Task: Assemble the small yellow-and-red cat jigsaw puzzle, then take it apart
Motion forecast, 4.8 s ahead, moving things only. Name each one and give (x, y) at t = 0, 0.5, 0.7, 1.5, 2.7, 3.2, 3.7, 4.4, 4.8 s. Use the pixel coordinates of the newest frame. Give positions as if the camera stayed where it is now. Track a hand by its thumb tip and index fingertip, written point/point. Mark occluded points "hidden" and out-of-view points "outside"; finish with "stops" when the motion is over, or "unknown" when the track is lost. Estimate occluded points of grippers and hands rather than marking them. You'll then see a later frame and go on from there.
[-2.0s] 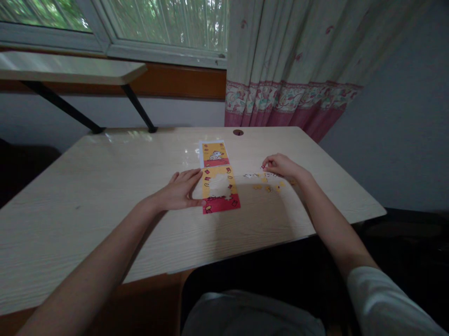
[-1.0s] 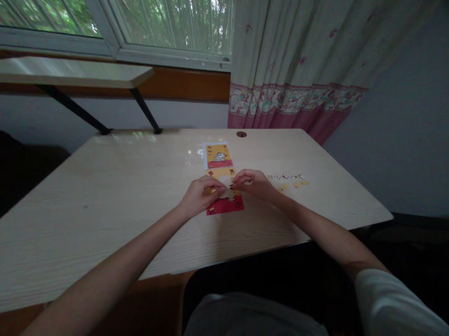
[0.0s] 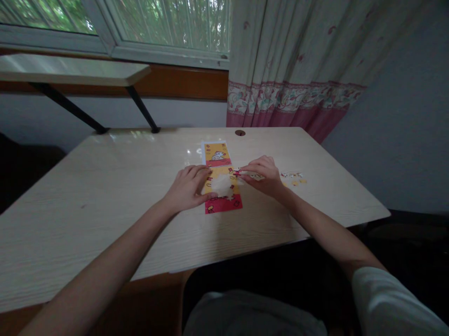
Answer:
white jigsaw piece with red patch: (236, 174) (233, 183) (232, 192) (230, 194) (232, 187) stops
right hand: (241, 177)/(240, 171) (237, 186)/(236, 181) (234, 199)/(234, 194) (230, 200)/(231, 197) (233, 193)/(235, 189) (234, 190)/(237, 187) (231, 196)/(236, 190) (236, 186)/(232, 177) (243, 182)/(238, 174)

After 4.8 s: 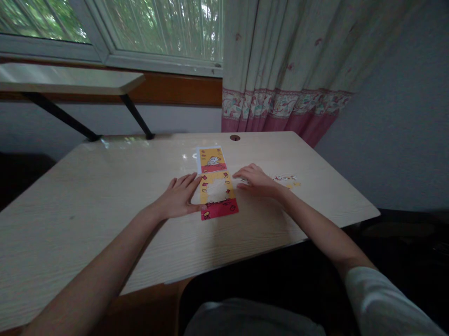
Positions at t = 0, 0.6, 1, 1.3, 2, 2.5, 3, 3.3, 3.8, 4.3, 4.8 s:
white jigsaw piece with black outlines: (263, 179) (263, 179) (263, 179) (263, 179) (263, 179) (263, 179) (263, 179) (265, 178) (265, 178) (248, 176) (212, 187)
right hand: (238, 186)/(233, 179) (257, 176)/(257, 177) (249, 181)/(248, 181) (256, 191)/(255, 187) (268, 174)/(268, 174) (270, 175)/(270, 175) (273, 181)/(274, 179) (267, 180)/(266, 177) (266, 181)/(265, 179) (252, 175)/(253, 174) (213, 188)/(215, 185)

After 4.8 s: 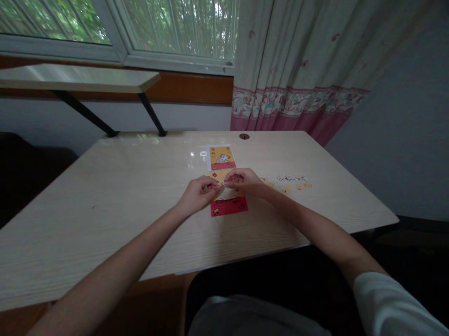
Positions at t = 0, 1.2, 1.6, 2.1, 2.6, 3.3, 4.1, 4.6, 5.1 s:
white jigsaw piece with black outlines: (222, 185) (225, 185) (224, 194) (223, 193) (222, 187) (223, 181) (223, 188) (232, 176) (226, 191)
left hand: (220, 187)/(219, 190) (218, 191)/(218, 189) (219, 203)/(218, 199) (217, 194)/(218, 197) (217, 187)/(218, 189) (222, 187)/(220, 188) (216, 189)/(217, 191) (217, 187)/(215, 177) (214, 203)/(213, 175)
right hand: (223, 186)/(224, 183) (228, 186)/(229, 186) (230, 191)/(230, 192) (229, 192)/(228, 193) (229, 188)/(229, 188) (226, 186)/(227, 187) (227, 191)/(225, 185) (234, 180)/(234, 174) (228, 195)/(228, 189)

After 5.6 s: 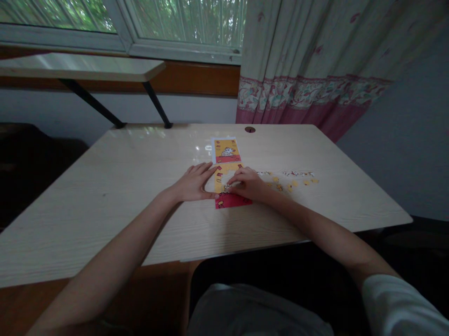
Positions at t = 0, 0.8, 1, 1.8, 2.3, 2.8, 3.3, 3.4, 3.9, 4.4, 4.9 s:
white jigsaw piece with black markings: (287, 174) (287, 174) (287, 174) (287, 174) (287, 174) (287, 173) (282, 173) (281, 173) (243, 180) (231, 188) (231, 188)
left hand: (218, 197)/(218, 167) (221, 189)/(218, 167) (221, 191)/(218, 167) (221, 188)/(217, 165) (220, 184)/(216, 165) (220, 183)/(216, 166) (220, 183)/(216, 165) (220, 183)/(216, 165) (221, 183)/(216, 165) (221, 186)/(217, 166) (220, 189)/(217, 165)
right hand: (228, 191)/(229, 186) (230, 187)/(230, 186) (228, 187)/(230, 185) (231, 183)/(232, 182) (283, 168)/(284, 169) (289, 176)/(289, 174) (284, 177)/(285, 175) (284, 176)/(284, 174) (245, 177)/(243, 177) (233, 185)/(228, 188) (230, 186)/(227, 189)

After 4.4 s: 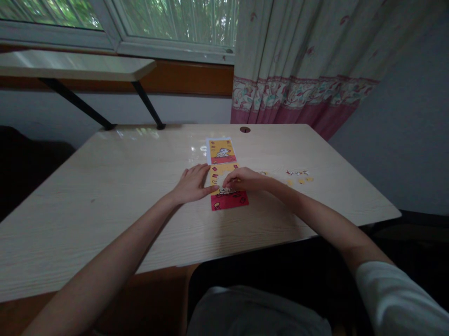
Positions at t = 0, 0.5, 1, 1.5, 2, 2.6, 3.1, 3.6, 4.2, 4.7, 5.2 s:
white jigsaw piece with black lines: (263, 173) (263, 173) (263, 173) (263, 173) (263, 173) (263, 173) (263, 173) (264, 170) (267, 171) (254, 169) (235, 187)
right hand: (229, 186)/(224, 189) (226, 187)/(223, 190) (228, 186)/(225, 187) (232, 183)/(232, 179) (226, 188)/(230, 184) (257, 167)/(256, 169) (268, 172)/(268, 172) (268, 169)/(266, 170) (268, 172)/(269, 172) (256, 169)/(257, 167) (237, 189)/(236, 188)

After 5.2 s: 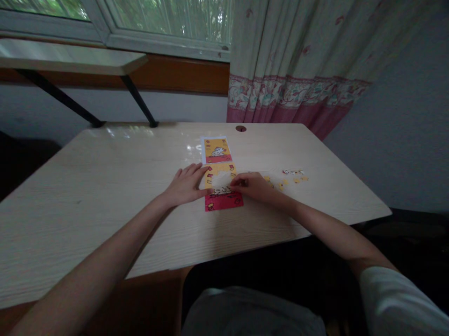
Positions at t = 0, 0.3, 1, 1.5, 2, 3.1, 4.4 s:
right hand: (232, 189)/(231, 188) (233, 188)/(232, 189) (235, 192)/(233, 191) (234, 196)/(229, 193) (242, 185)/(239, 184) (239, 192)/(234, 192) (278, 170)/(279, 169)

